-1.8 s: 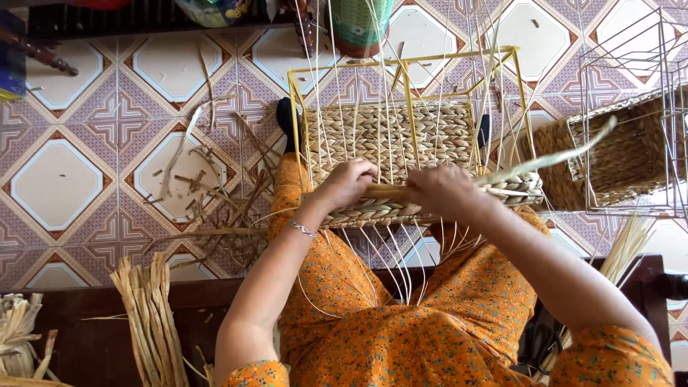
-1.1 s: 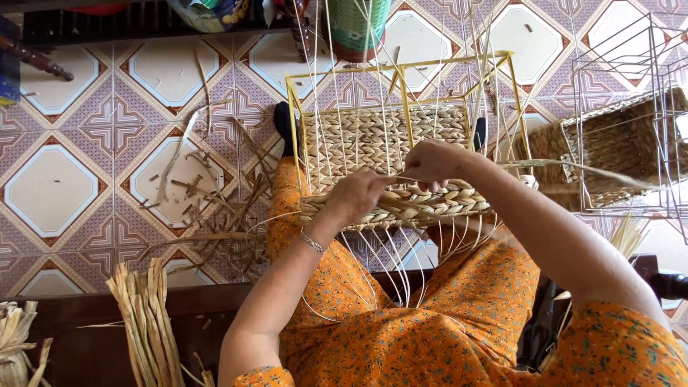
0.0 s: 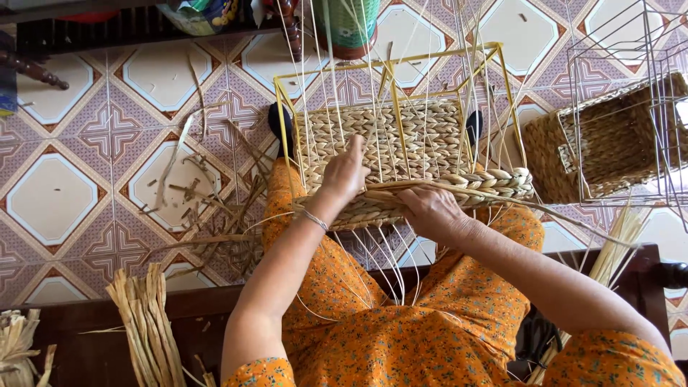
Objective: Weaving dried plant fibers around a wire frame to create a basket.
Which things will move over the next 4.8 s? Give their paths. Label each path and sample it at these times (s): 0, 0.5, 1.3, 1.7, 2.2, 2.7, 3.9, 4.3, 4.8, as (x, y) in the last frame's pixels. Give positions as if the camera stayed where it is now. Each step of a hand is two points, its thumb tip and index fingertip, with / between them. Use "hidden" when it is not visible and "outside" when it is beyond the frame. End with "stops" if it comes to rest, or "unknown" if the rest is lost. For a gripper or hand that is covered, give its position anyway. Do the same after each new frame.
dried plant fiber strand: (495, 196) (530, 196) (446, 203) (459, 224) (472, 252) (402, 191) (502, 176) (531, 190) (497, 181)
left hand: (363, 166)/(360, 152) (366, 173)/(370, 187) (392, 189)/(382, 188) (379, 185)/(377, 189) (376, 169)/(370, 162) (377, 173)/(381, 176) (387, 180)/(382, 180) (391, 166)/(394, 140) (396, 189)/(389, 193)
right hand: (400, 207)/(406, 202) (407, 179)/(413, 181) (402, 175)/(412, 184) (387, 177)/(400, 169) (407, 189)/(412, 187) (417, 195)/(422, 191) (400, 179)/(416, 174) (422, 202)/(422, 184) (428, 148)/(422, 143)

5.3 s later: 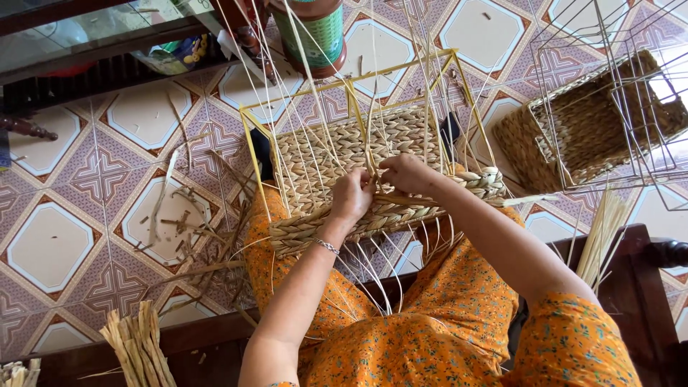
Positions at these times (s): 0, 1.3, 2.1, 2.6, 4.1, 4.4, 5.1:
woven basket on yellow wire frame: (363, 151) (359, 152) (366, 150) (360, 160) (370, 150) (368, 155) (358, 167)
dried plant fiber strand: (473, 202) (421, 203) stops
long dried plant fiber strand: hidden hidden hidden hidden outside (153, 369) (365, 256)
left hand: (372, 181)/(369, 178) (277, 191)/(262, 180) (252, 201)/(261, 205) (247, 212)/(247, 207) (155, 365)/(139, 365) (152, 353)/(149, 355) (351, 254)/(349, 252)
right hand: (384, 176)/(379, 171) (474, 162)/(480, 161) (488, 202)/(492, 203) (476, 202)/(482, 201) (485, 162)/(486, 155) (479, 160)/(475, 153) (425, 187)/(401, 180)

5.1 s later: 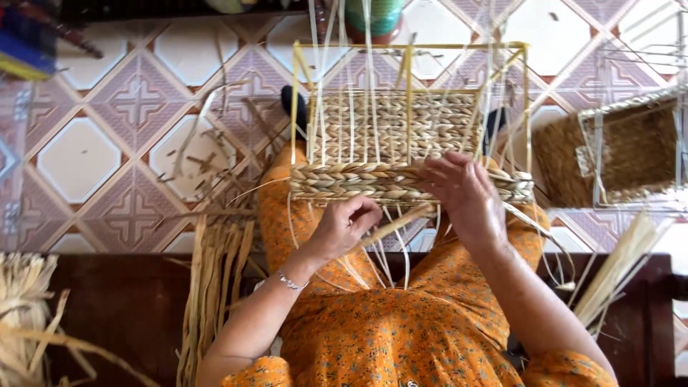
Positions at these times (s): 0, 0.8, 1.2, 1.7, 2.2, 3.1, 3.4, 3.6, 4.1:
woven basket on yellow wire frame: (409, 134) (411, 129) (412, 125) (420, 121) (410, 127) (409, 128) (414, 128) stops
dried plant fiber strand: (521, 217) (489, 190) (493, 191) hidden hidden hidden hidden hidden hidden
long dried plant fiber strand: (392, 225) (469, 238) (577, 168) (534, 193) (539, 195) (533, 161) (576, 172) (575, 176) (521, 199)
left hand: (379, 219)/(377, 218) (413, 187)/(416, 177) (410, 172)/(418, 171) (410, 177)/(418, 171) (409, 164)/(421, 161) (440, 167)/(425, 172) (429, 170)/(428, 168) (423, 172)/(421, 174) (423, 156)/(425, 128)
right hand: (472, 166)/(447, 156) (583, 157)/(571, 156) (542, 136)/(539, 133) (424, 170)/(435, 166) (455, 177)/(466, 179) (473, 158)/(509, 161) (457, 174)/(472, 175) (441, 167)/(465, 164) (470, 195)/(473, 185)

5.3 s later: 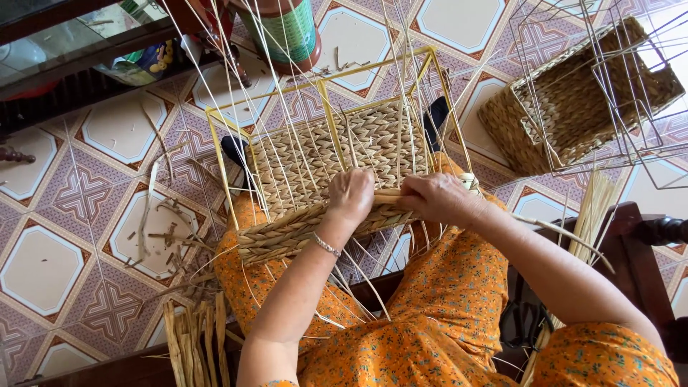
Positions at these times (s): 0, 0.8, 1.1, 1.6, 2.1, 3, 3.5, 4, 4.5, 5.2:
long dried plant fiber strand: (516, 218) (502, 120) (506, 150) (492, 250) (419, 189) (517, 101) (528, 146) (493, 204) (529, 193) (458, 165)
left hand: (358, 178)/(362, 181) (396, 199)/(375, 201) (381, 185)/(378, 184) (372, 174)/(366, 160) (380, 181)/(389, 181) (399, 191)/(385, 192) (385, 183)/(383, 181) (382, 170)/(374, 173) (388, 172)/(395, 170) (410, 173)/(399, 185)
right hand: (399, 203)/(409, 198) (402, 172)/(431, 159) (405, 182)/(420, 174) (407, 192)/(413, 182) (425, 191)/(431, 190) (400, 159)/(411, 155) (409, 178)/(421, 171) (412, 187)/(420, 185) (428, 194)/(432, 191) (444, 163)/(449, 168)

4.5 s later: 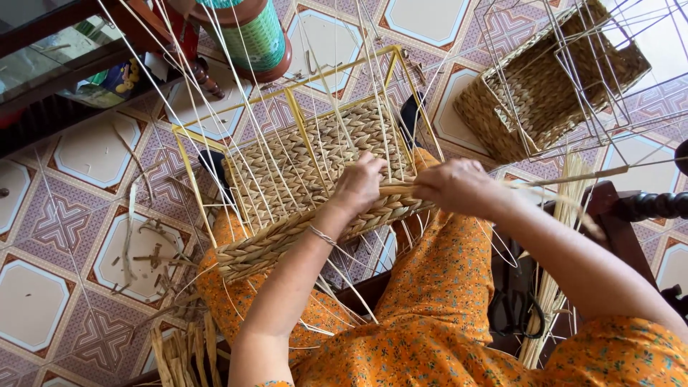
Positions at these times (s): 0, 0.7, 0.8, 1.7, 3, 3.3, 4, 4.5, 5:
long dried plant fiber strand: (516, 185) (443, 161) (444, 166) (465, 213) (475, 105) (482, 135) (527, 156) (516, 123) (466, 148)
left hand: (374, 173)/(381, 169) (395, 173)/(386, 186) (389, 172)/(384, 178) (367, 162)/(361, 152) (399, 184)/(395, 180) (389, 181)/(388, 183) (388, 176)/(393, 176) (416, 191)/(399, 189) (388, 166)/(392, 170)
right hand: (415, 193)/(420, 189) (430, 160)/(435, 165) (425, 164)/(432, 164) (417, 190)/(416, 180) (406, 166)/(408, 154) (405, 170)/(420, 157) (438, 182)/(433, 177) (419, 152)/(447, 152) (469, 139)/(505, 143)

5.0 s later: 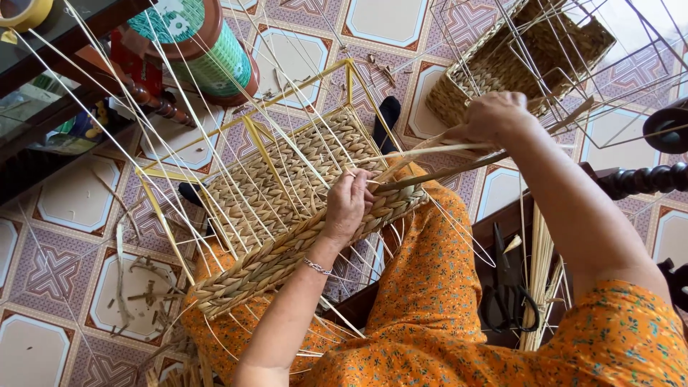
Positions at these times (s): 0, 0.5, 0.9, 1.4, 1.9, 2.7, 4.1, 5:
woven basket on yellow wire frame: (284, 188) (281, 191) (282, 189) (280, 188) (280, 193) (283, 195) (285, 198) (279, 201)
long dried plant fiber strand: (441, 148) (401, 150) (456, 144) (416, 190) (400, 182) (401, 185) (412, 191) (412, 191)
left hand: (366, 175)/(371, 179) (377, 185)/(373, 183) (376, 192)/(374, 190) (368, 171)/(365, 156) (386, 189)/(386, 181) (374, 173)/(375, 171) (372, 142)/(373, 140) (356, 116)/(358, 118)
right hand: (443, 139)/(479, 138) (467, 120)/(462, 125) (385, 181)/(404, 167) (410, 192)/(414, 180) (399, 155)/(399, 152) (392, 150)/(388, 150) (400, 172)/(407, 162) (386, 94)/(385, 100)

